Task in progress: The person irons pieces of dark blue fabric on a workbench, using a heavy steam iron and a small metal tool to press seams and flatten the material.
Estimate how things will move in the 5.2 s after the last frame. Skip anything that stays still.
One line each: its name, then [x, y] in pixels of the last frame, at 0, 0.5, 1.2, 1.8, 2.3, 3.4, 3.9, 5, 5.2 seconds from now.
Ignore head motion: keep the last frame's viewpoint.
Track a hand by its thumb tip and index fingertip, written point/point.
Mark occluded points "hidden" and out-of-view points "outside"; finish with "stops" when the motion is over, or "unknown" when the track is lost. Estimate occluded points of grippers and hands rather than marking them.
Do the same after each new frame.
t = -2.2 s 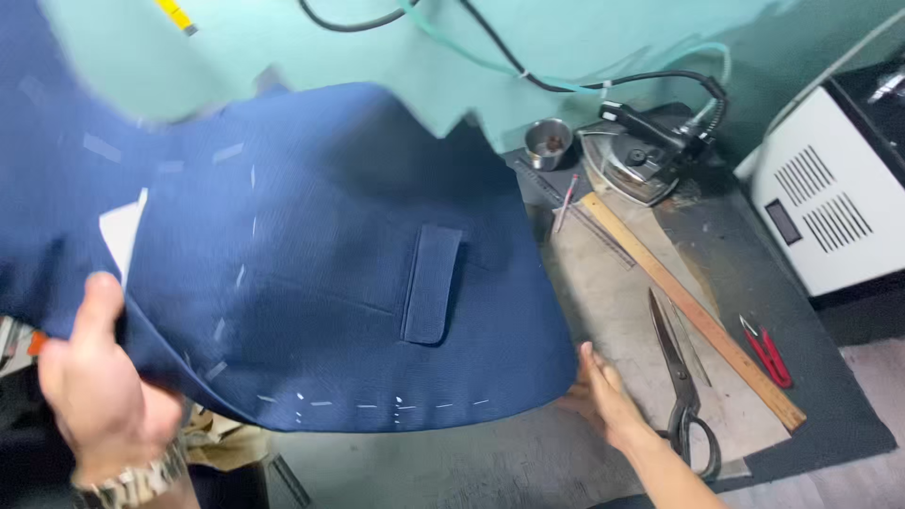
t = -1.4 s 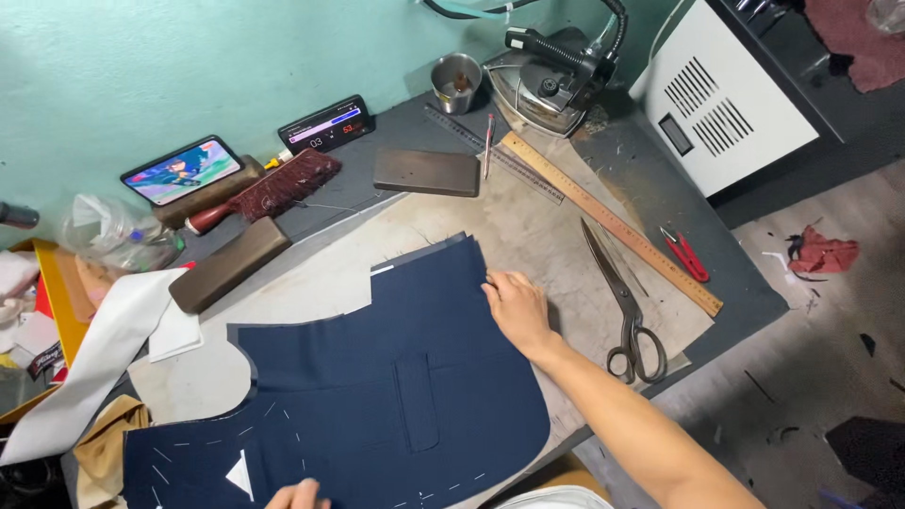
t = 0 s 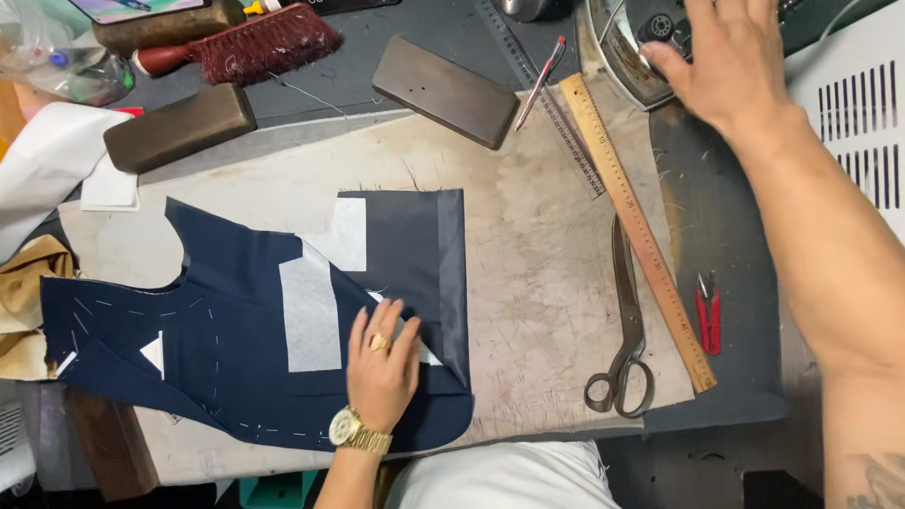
dark blue jacket panel: [269, 325] [253, 336] [296, 331] stops
steam iron: [653, 35] [660, 31] [565, 399] [602, 378] [596, 376] [575, 339] stops
thin metal tool: hidden hidden hidden hidden hidden [400, 363] [403, 357] [404, 366] [417, 339]
left hand: [413, 339]/[417, 326] [353, 373]/[355, 360] [557, 247]/[567, 240] [574, 252]/[580, 252] [605, 243]/[591, 243] [392, 368]/[405, 365] [397, 357]/[408, 355] [394, 362]/[400, 353] [399, 359]/[388, 336]

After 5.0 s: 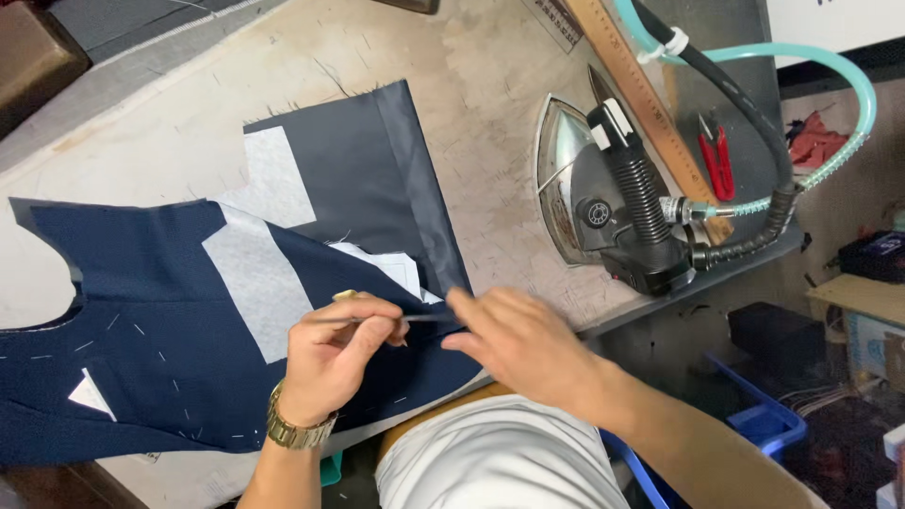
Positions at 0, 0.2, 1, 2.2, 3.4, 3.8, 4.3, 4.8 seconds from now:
steam iron: [615, 202] [615, 202] [620, 207] [536, 287] [552, 243] [506, 264] [566, 172] [582, 210]
thin metal tool: [396, 320] [402, 285] [366, 285] [371, 277] [360, 240] [359, 242] [326, 213] [336, 197]
left hand: [384, 317]/[388, 304] [388, 313]/[366, 289] [370, 283]/[381, 278] [376, 278]/[385, 270] [362, 243]/[369, 233] [361, 239]/[367, 229] [324, 211]/[334, 206] [336, 198]/[343, 191]
right hand: [450, 351]/[467, 310] [429, 361]/[447, 394] [613, 203]/[645, 166] [496, 314]/[530, 294] [528, 250]/[545, 240] [467, 285]/[499, 261] [536, 149]/[575, 152] [554, 194]/[586, 188]

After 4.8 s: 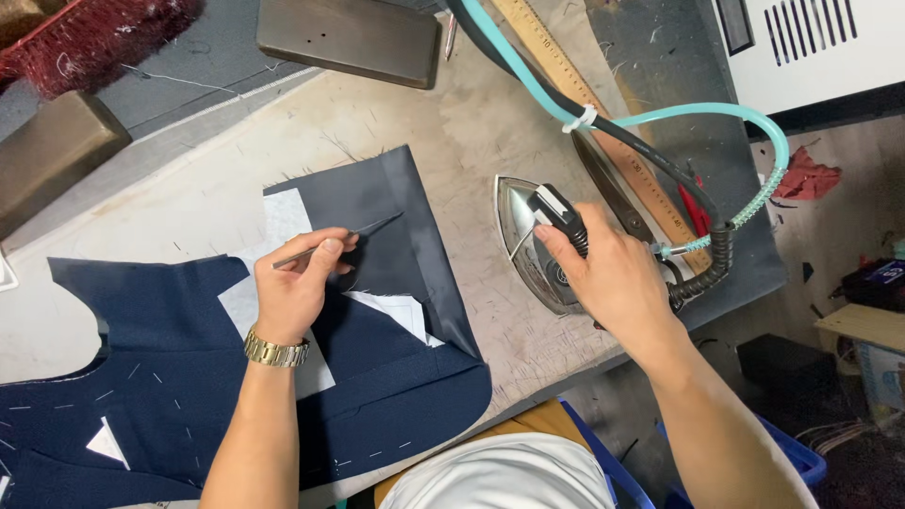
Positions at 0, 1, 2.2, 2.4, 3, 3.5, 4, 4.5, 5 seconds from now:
dark blue jacket panel: [254, 361] [254, 361] [254, 361] [254, 361] [254, 361] [254, 361] [254, 361] [254, 361] [293, 348]
steam iron: [566, 247] [500, 232] [489, 267] [469, 263] [488, 162] [510, 281] [462, 223] [521, 194] [552, 281]
thin metal tool: [339, 239] [347, 239] [335, 210] [337, 213] [320, 202] [334, 195] [334, 200] [272, 136] [207, 69]
left hand: [340, 240]/[346, 233] [345, 241]/[350, 231] [333, 212]/[339, 200] [333, 214]/[340, 201] [311, 201]/[318, 189] [331, 197]/[337, 186] [325, 197]/[331, 184] [299, 165]/[301, 167] [409, 147]/[389, 144]
right hand: [541, 231]/[572, 223] [465, 218]/[503, 211] [460, 274]/[489, 263] [426, 279]/[463, 261] [445, 129]/[490, 135] [487, 292]/[508, 278] [419, 220]/[462, 203] [489, 167]/[529, 172] [525, 279]/[550, 263]

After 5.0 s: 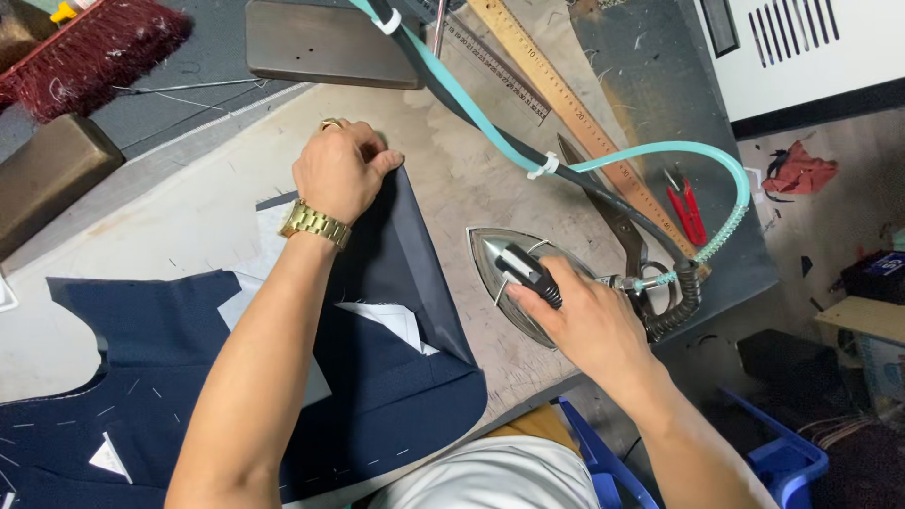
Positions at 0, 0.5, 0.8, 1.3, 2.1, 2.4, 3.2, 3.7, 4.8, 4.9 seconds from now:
dark blue jacket panel: [290, 361] [242, 381] [246, 385] [249, 399] [221, 405] outside [242, 326] [223, 324] stops
steam iron: [544, 287] [559, 247] [562, 247] [561, 263] stops
left hand: [400, 158]/[380, 156] [405, 312]/[385, 285] [406, 331]/[398, 326] [291, 424]/[252, 418] outside/[262, 486] outside [66, 344]/[41, 311] [283, 394]/[277, 358] [301, 410]/[291, 378] [313, 419]/[303, 385]
right hand: [516, 288]/[542, 270] [538, 230]/[564, 192] [535, 233]/[558, 189] [468, 429]/[469, 421] [454, 458]/[439, 431] outside [345, 255]/[341, 231] [347, 403]/[349, 375] [344, 425]/[347, 402] [344, 425]/[349, 401]

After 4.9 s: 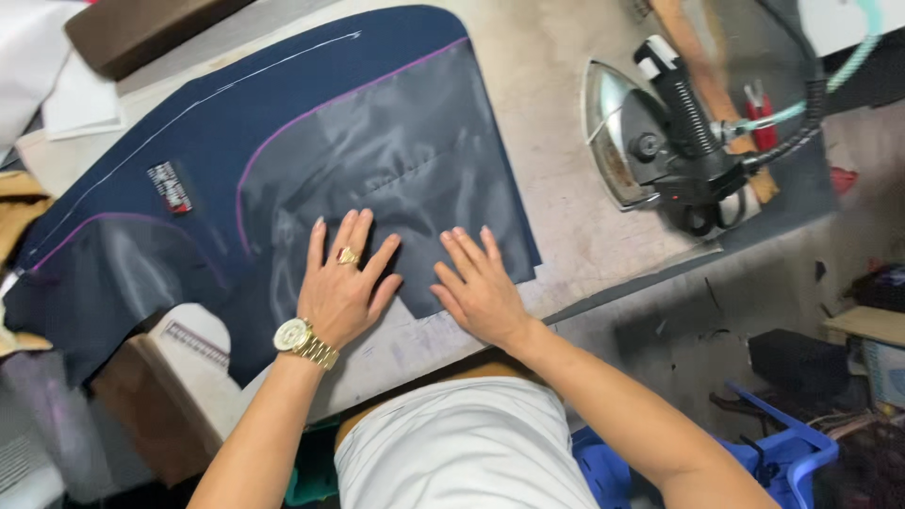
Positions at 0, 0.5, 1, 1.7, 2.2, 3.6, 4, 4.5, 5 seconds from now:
right hand: [429, 284]/[436, 262] [509, 313]/[515, 300] [529, 310]/[537, 298] [548, 268]/[544, 258] [488, 144]/[489, 118] [571, 239]/[564, 226] [564, 282]/[560, 275] unknown

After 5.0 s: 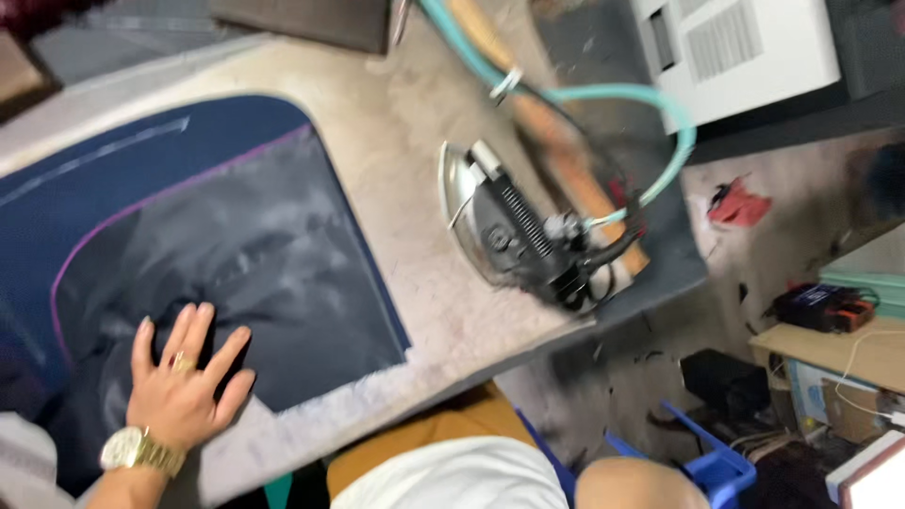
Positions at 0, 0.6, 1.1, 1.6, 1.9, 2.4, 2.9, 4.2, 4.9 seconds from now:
dark blue jacket panel: [177, 276] [177, 276] [177, 276] [177, 276] [180, 290] outside [152, 291] [125, 268] [125, 268]
thin metal tool: [150, 20] [150, 20] [150, 20] [150, 20] [150, 20] [150, 20] [150, 20] [302, 225] [329, 311]
left hand: [253, 368]/[246, 333] [259, 371]/[253, 335] [253, 371]/[248, 336] [27, 298]/[9, 271] outside outside [18, 445]/[30, 447] [313, 240]/[310, 240] [344, 321]/[343, 324]
right hand: [799, 323]/[856, 284] [457, 405]/[460, 408] [389, 430]/[393, 413] [354, 163]/[364, 152] [285, 122]/[293, 71] [288, 347]/[253, 331] [349, 207]/[379, 177] [364, 339]/[367, 309] [368, 372]/[386, 407]

